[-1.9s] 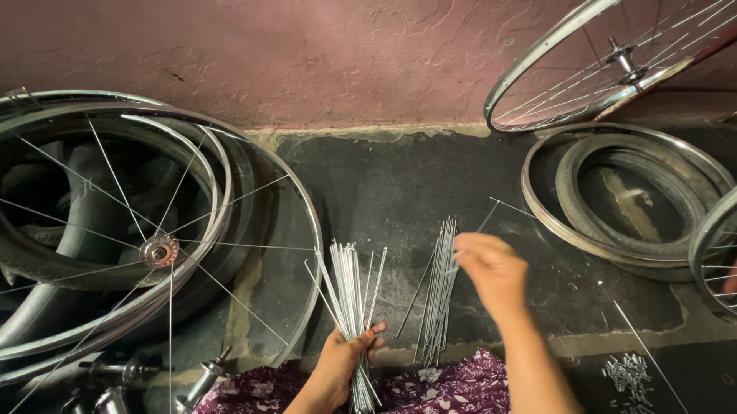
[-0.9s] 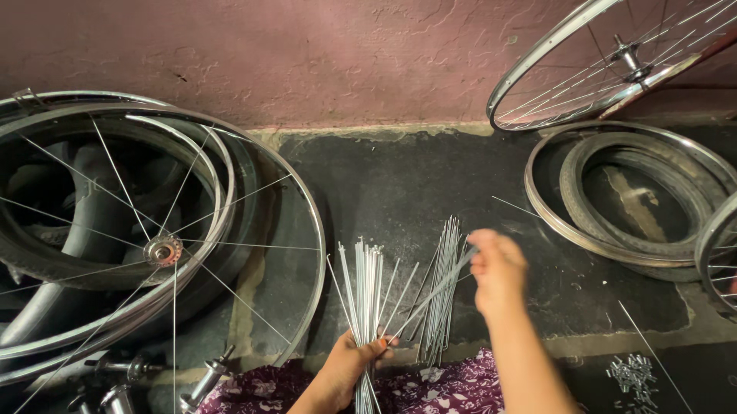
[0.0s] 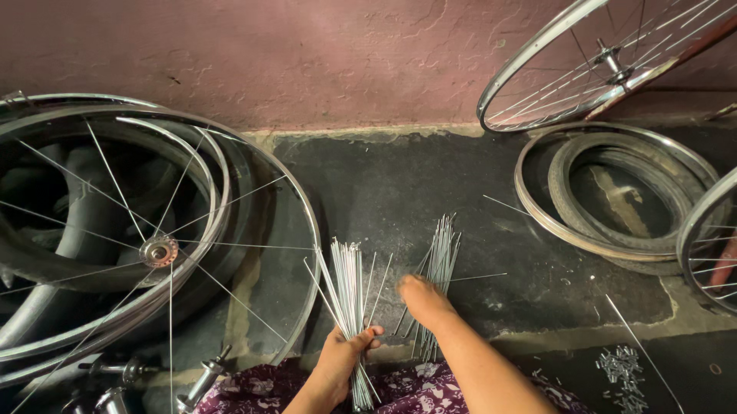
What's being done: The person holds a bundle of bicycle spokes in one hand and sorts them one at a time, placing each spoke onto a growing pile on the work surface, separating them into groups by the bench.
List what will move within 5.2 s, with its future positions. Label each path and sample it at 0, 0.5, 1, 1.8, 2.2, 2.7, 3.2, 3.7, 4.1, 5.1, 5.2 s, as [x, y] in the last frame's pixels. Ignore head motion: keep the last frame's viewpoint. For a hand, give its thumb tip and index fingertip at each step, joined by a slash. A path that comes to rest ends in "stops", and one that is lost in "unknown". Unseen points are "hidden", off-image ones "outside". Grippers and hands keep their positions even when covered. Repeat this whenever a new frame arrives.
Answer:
bundle of silver spokes: [351, 310] [355, 312] [366, 311] [345, 309] [350, 309] [359, 311] [372, 316] [361, 311] [362, 312] [373, 315] [372, 314]
silver spoke: hidden hidden [386, 296] [406, 301] hidden hidden hidden hidden hidden hidden hidden
silver spoke: hidden hidden hidden hidden hidden hidden hidden [394, 294] [399, 298] [409, 301] [409, 297]
left hand: [368, 332]/[369, 323] [372, 332]/[374, 324] [383, 337]/[386, 326] [363, 324]/[365, 318] [365, 326]/[370, 320] [374, 331]/[379, 326] [388, 346]/[395, 339] [376, 330]/[381, 324] [378, 336]/[381, 329] [388, 345]/[393, 341] [386, 344]/[391, 339]
right hand: [402, 291]/[402, 292] [420, 309]/[414, 307] [381, 303]/[382, 311] [426, 258]/[425, 266] [436, 255]/[448, 258] [438, 259]/[441, 245] [392, 308]/[393, 313] [390, 298]/[392, 305] [406, 278]/[404, 276] [425, 263]/[428, 261] [428, 260]/[425, 258]

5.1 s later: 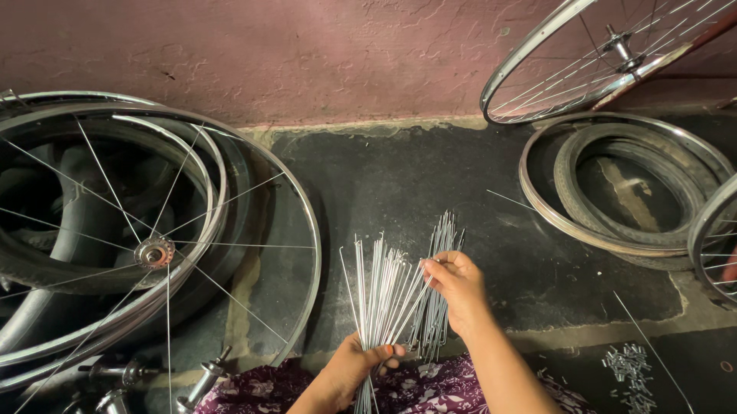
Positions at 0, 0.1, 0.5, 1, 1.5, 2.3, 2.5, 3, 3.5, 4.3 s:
bundle of silver spokes: [375, 316] [374, 315] [368, 314] [366, 313] [349, 312] [358, 312] [364, 312] [370, 314] [354, 308] [360, 309]
silver spoke: [412, 301] [412, 298] [404, 294] [403, 292] [396, 307] hidden hidden hidden hidden hidden
left hand: [391, 347]/[396, 342] [389, 345]/[394, 341] [381, 340]/[386, 335] [383, 338]/[386, 334] [370, 327]/[371, 320] [376, 331]/[379, 326] [383, 337]/[385, 330] [386, 339]/[389, 332] [370, 325]/[375, 324] [375, 328]/[381, 328]
right hand: [428, 263]/[432, 260] [431, 260]/[429, 258] [412, 274]/[410, 278] [411, 275]/[411, 281] [414, 272]/[412, 278] [417, 274]/[414, 262] [396, 284]/[393, 283] [394, 286]/[392, 290] [428, 263]/[424, 267] [428, 295]/[418, 286]

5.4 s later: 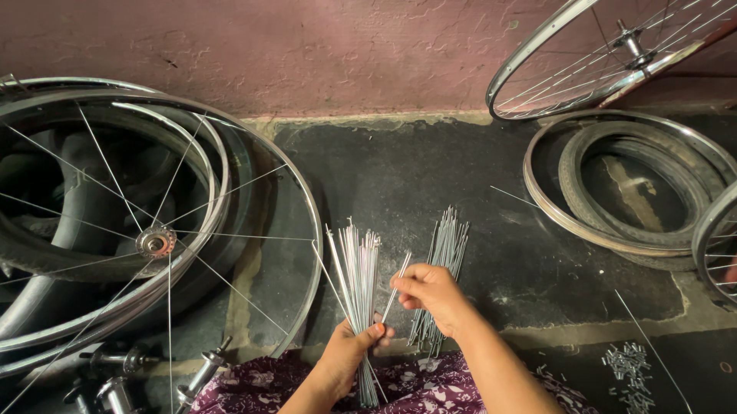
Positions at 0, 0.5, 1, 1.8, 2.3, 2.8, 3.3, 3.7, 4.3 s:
bundle of silver spokes: [359, 306] [348, 302] [364, 304] [359, 306] [361, 307] [345, 301] [352, 301] [366, 303] [363, 303]
few silver spokes: [395, 290] [480, 223] hidden hidden hidden hidden hidden hidden hidden
few silver spokes: hidden hidden hidden [389, 285] [392, 284] [440, 261] hidden hidden hidden
left hand: [379, 326]/[381, 321] [366, 318]/[369, 314] [379, 323]/[385, 320] [379, 324]/[381, 320] [379, 324]/[384, 322] [367, 314]/[372, 313] [368, 317]/[373, 316] [379, 323]/[384, 323] [379, 323]/[381, 318]
right hand: [401, 277]/[398, 280] [450, 263]/[450, 255] [398, 290]/[396, 285] [388, 292]/[392, 294] [388, 289]/[386, 287] [449, 248]/[444, 247] [438, 297]/[428, 289] [390, 290]/[390, 285] [391, 285]/[394, 293]

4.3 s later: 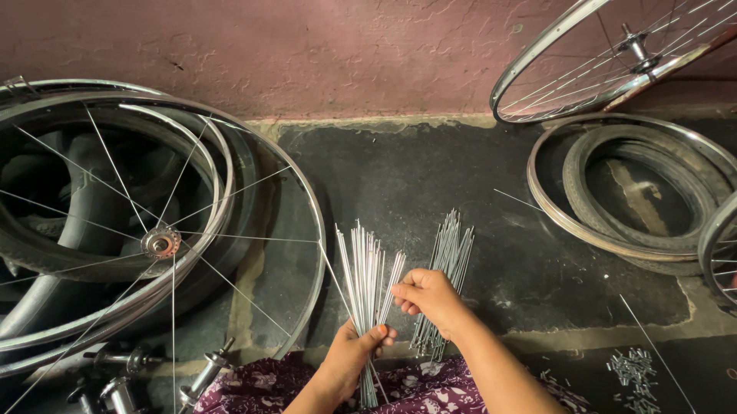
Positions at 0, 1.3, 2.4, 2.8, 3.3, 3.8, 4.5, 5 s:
bundle of silver spokes: [366, 306] [360, 307] [339, 304] [349, 304] stops
few silver spokes: [391, 290] [399, 292] [461, 273] hidden hidden hidden hidden hidden
left hand: [381, 326]/[384, 321] [380, 323]/[382, 316] [363, 311]/[362, 305] [373, 319]/[370, 314] [367, 315]/[371, 311] [370, 317]/[373, 315] [373, 319]/[380, 316] [368, 316]/[372, 315]
right hand: [394, 288]/[397, 296] [396, 287]/[396, 289] [471, 241]/[466, 242] [447, 248]/[458, 237] [404, 276]/[398, 282] [439, 262]/[444, 258] [385, 287]/[384, 292] [458, 250]/[455, 249]

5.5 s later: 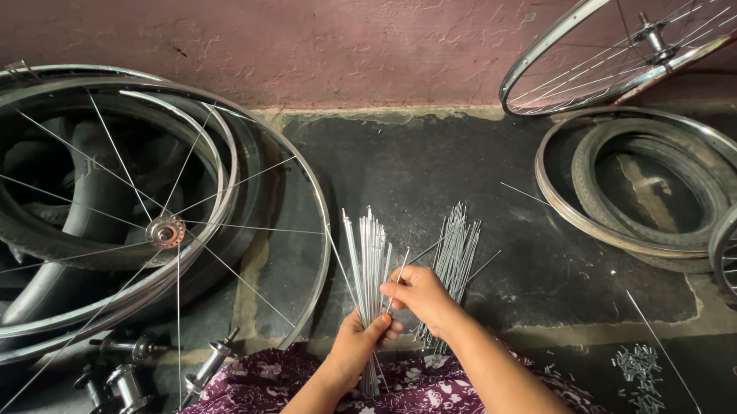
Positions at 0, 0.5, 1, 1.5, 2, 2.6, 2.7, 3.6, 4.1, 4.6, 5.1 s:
bundle of silver spokes: [370, 294] [359, 293] [346, 294] [348, 295] [357, 295] [365, 299] [365, 300] [413, 318] [331, 274] [363, 290] [373, 291]
few silver spokes: [396, 284] [397, 281] [429, 259] hidden hidden hidden hidden hidden hidden hidden hidden
silver spoke: hidden hidden hidden hidden hidden [393, 289] [396, 290] [492, 234] hidden hidden hidden
left hand: [386, 316]/[391, 313] [377, 310]/[383, 306] [367, 305]/[367, 303] [367, 307]/[369, 304] [376, 313]/[381, 309] [384, 320]/[390, 315] [384, 319]/[388, 316] [391, 337]/[396, 332] [352, 294]/[358, 298] [378, 308]/[384, 311] [386, 313]/[394, 313]
right hand: [383, 289]/[383, 288] [390, 280]/[390, 283] [432, 251]/[427, 248] [446, 281]/[436, 278] [390, 298]/[373, 280] [386, 307]/[386, 313] [389, 299]/[388, 305] [474, 238]/[482, 227] [467, 260]/[480, 249] [404, 285]/[404, 272] [393, 289]/[393, 293]

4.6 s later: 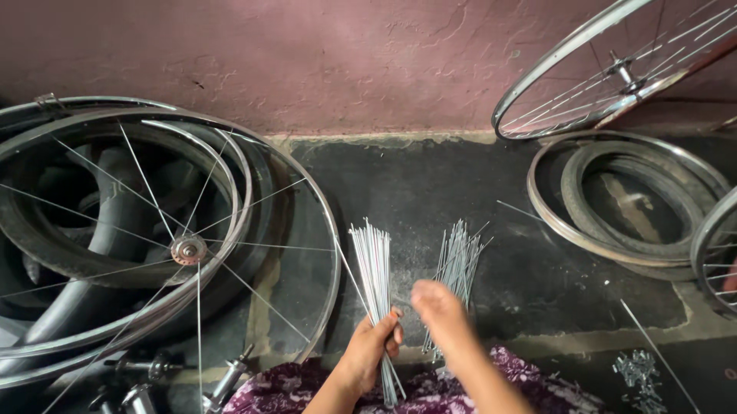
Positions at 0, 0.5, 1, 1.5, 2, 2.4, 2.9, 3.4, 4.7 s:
right hand: [416, 293]/[414, 282] [404, 298]/[404, 302] [397, 297]/[398, 304] [398, 296]/[400, 299] [401, 292]/[403, 298] [396, 298]/[397, 300] [398, 297]/[398, 299] [411, 282]/[410, 284] [394, 305]/[389, 309]

